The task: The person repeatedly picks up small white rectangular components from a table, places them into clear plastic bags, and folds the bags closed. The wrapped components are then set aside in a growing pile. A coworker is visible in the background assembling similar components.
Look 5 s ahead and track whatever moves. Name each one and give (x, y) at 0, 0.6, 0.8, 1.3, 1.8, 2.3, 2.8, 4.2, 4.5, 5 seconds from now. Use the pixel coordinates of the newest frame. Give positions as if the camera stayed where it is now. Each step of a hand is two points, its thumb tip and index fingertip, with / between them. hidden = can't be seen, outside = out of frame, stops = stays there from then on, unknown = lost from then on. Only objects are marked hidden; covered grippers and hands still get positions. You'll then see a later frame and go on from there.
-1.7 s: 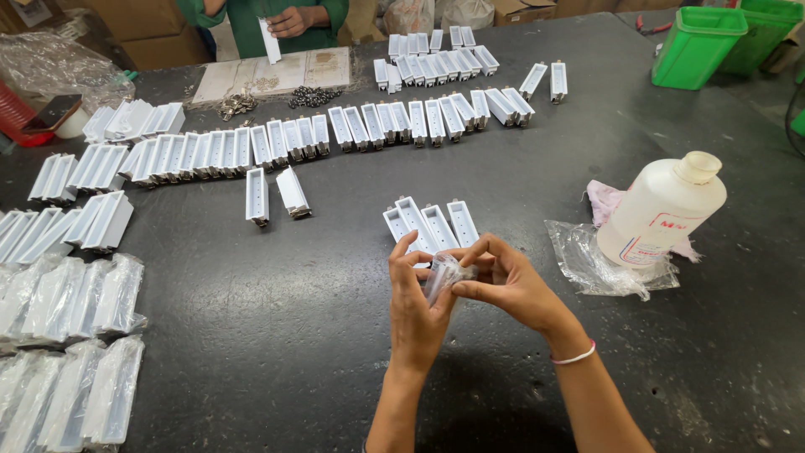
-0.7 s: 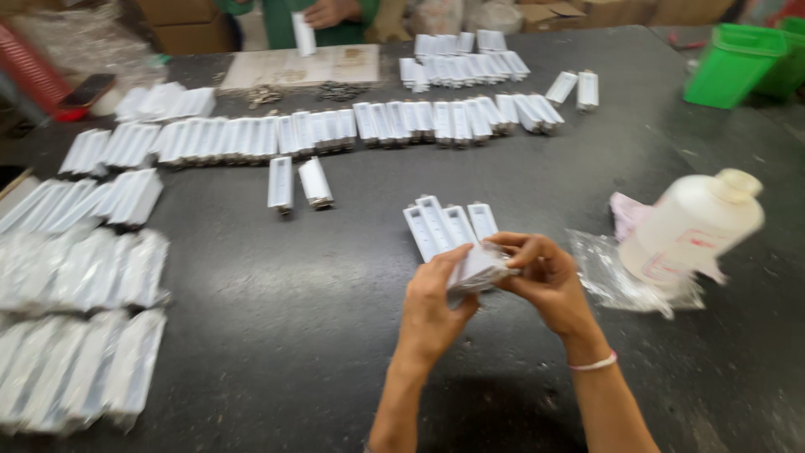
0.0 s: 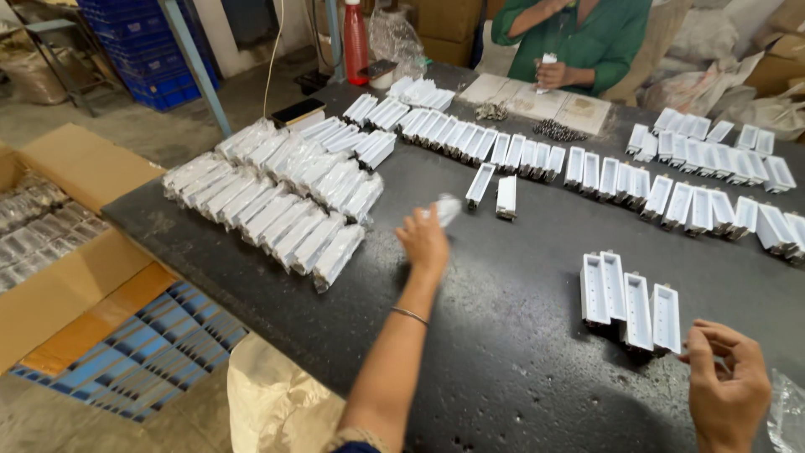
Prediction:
white component wrapped in clear plastic: (440, 213) (398, 197) (365, 175) (369, 194) stops
clear plastic bag: hidden hidden hidden hidden hidden hidden outside (649, 316) (646, 318) (637, 315)
left hand: (437, 220)/(433, 192) (389, 191)/(400, 167) (363, 171)/(363, 147) (467, 208)/(459, 173) (619, 307)/(614, 283) (715, 385)/(724, 367) outside (618, 300)/(615, 290) (608, 296)/(603, 293) (588, 277)/(592, 290)
right hand: (697, 336)/(701, 337) (697, 334)/(698, 339) (697, 333)/(699, 333) (726, 333)/(724, 330) (738, 343)/(740, 343) outside outside (790, 341)/outside (710, 326)/(691, 330) (706, 319)/(688, 342)

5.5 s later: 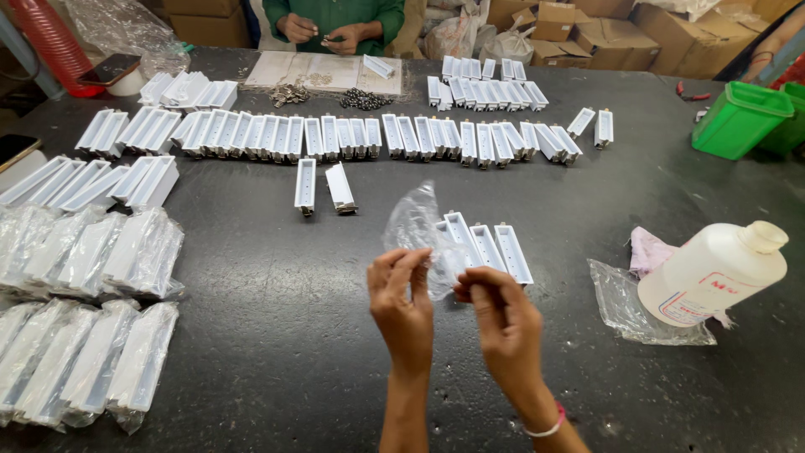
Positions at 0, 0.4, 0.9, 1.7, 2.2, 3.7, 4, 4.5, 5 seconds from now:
clear plastic bag: (421, 239) (464, 247) (486, 245) (544, 271) (518, 305) (420, 294) (451, 306) (454, 301) (401, 280)
left hand: (430, 261)/(428, 252) (516, 298)/(519, 283) (526, 306)/(531, 292) (576, 363)/(582, 347) (465, 277)/(439, 272) (369, 256)/(369, 253) (418, 264)/(412, 257) (411, 258)/(406, 263) (349, 254)/(349, 261)
right hand: (474, 293)/(468, 278) (493, 289)/(513, 237) (504, 285)/(507, 254) (500, 294)/(545, 230) (487, 319)/(515, 236) (497, 306)/(486, 311) (517, 278)/(486, 291) (515, 275)/(520, 282) (471, 309)/(466, 299)

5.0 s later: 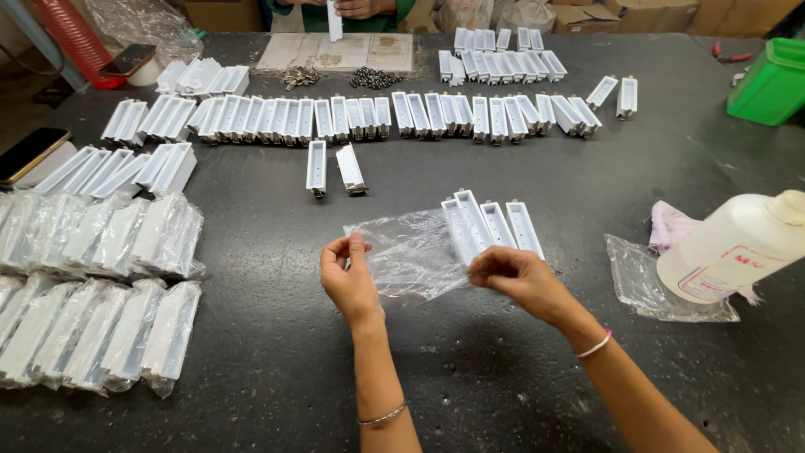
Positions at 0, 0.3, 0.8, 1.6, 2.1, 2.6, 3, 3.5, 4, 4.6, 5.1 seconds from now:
clear plastic bag: (407, 257) (416, 258) (460, 286) (455, 243) (437, 245) (443, 237) (430, 219) (420, 230) (423, 231) (468, 224) (475, 240)
white rectangular component: (525, 230) (525, 230) (525, 230) (525, 230) (530, 231) (529, 236) (554, 194) (477, 260) (482, 269) (480, 228) (484, 234)
left hand: (356, 233)/(356, 239) (355, 230)/(353, 232) (408, 233)/(405, 237) (465, 275)/(472, 267) (438, 256)/(437, 244) (418, 247)/(421, 252) (413, 248)/(421, 217) (429, 258)/(440, 212) (442, 267)/(452, 214) (510, 283)/(543, 237) (516, 284)/(548, 238)
right hand: (477, 284)/(472, 275) (490, 273)/(493, 275) (491, 266)/(488, 254) (493, 262)/(489, 261) (538, 259)/(542, 248) (541, 264)/(555, 255) (578, 220)/(577, 224) (518, 277)/(514, 276) (523, 280)/(524, 279) (529, 245)/(506, 243) (510, 257)/(487, 265)

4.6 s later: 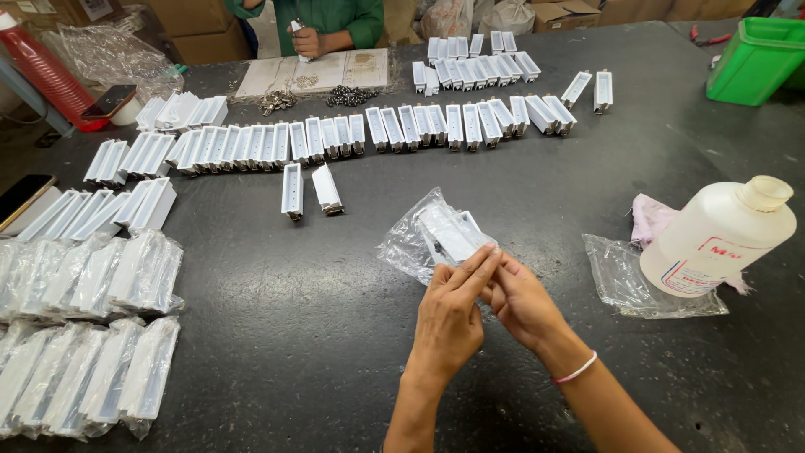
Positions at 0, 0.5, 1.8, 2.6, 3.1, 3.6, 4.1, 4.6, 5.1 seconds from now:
clear plastic bag: (428, 239) (435, 256) (426, 251) (409, 257) (392, 260) (407, 265) (449, 251) (479, 279) (481, 316)
white rectangular component: (450, 239) (451, 246) (426, 248) (404, 263) (381, 267) (399, 270) (444, 267) (475, 294) (482, 330)
left hand: (472, 297)/(497, 249) (477, 298)/(501, 249) (437, 265)/(435, 244) (420, 265)/(428, 257) (401, 265)/(402, 260) (440, 271)/(432, 257) (408, 263)/(399, 240) (442, 286)/(434, 285) (482, 342)/(489, 287)
right hand: (493, 255)/(471, 255) (473, 270)/(453, 279) (443, 294)/(462, 239) (448, 299)/(448, 285) (431, 309)/(454, 258) (440, 294)/(444, 269) (498, 260)/(499, 258) (524, 275)/(522, 265) (519, 301)/(508, 287)

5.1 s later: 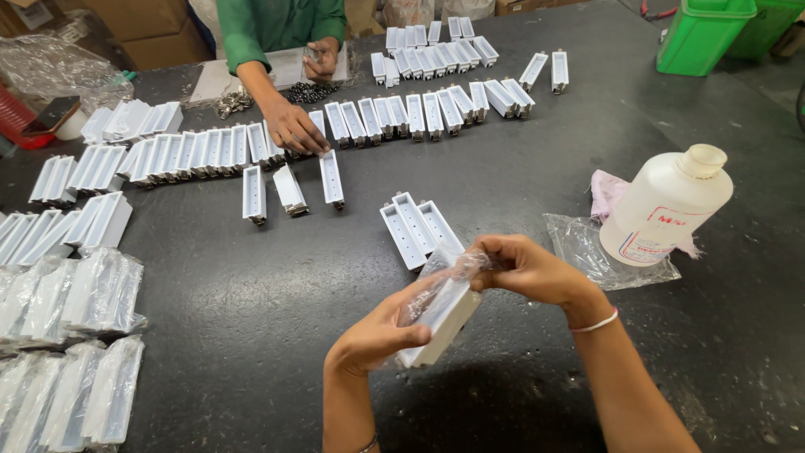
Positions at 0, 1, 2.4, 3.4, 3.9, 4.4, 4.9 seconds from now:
clear plastic bag: (440, 305) (430, 319) (443, 312) (443, 311) (441, 309) (414, 300) (421, 291)
white rectangular component: (443, 318) (434, 326) (426, 310) (423, 313) (425, 313) (406, 305) (417, 297)
left hand: (436, 331)/(449, 275) (445, 300)/(465, 293) (454, 295)/(438, 253) (426, 273)/(438, 250) (431, 273)/(444, 250) (388, 258)/(406, 239) (410, 268)/(413, 238)
right hand: (477, 286)/(466, 274) (470, 273)/(464, 263) (458, 257)/(461, 252) (457, 258)/(452, 254) (463, 248)/(456, 248) (445, 281)/(432, 250) (416, 275)/(426, 254)

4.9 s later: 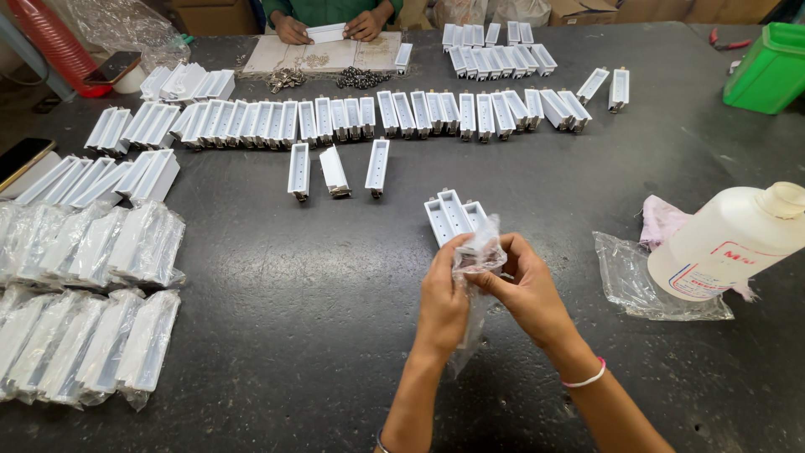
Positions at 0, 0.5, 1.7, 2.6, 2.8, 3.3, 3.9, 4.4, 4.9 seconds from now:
clear plastic bag: (473, 289) (488, 291) (471, 290) (474, 274) (476, 274) (487, 275) (497, 276) stops
white rectangular component: (468, 296) (484, 304) (468, 299) (467, 281) (469, 279) (480, 280) (489, 279) stops
left hand: (465, 264)/(471, 235) (483, 297)/(479, 237) (468, 261)/(472, 247) (479, 274)/(470, 253) (478, 280)/(466, 253) (489, 281)/(478, 254) (492, 284)/(498, 259) (494, 281)/(512, 259) (495, 286)/(496, 254)
right hand: (471, 272)/(481, 254) (489, 258)/(501, 245) (486, 276)/(486, 250) (497, 273)/(492, 247) (495, 278)/(487, 250) (505, 268)/(499, 251) (513, 270)/(503, 255) (523, 272)/(509, 258) (520, 281)/(507, 257)

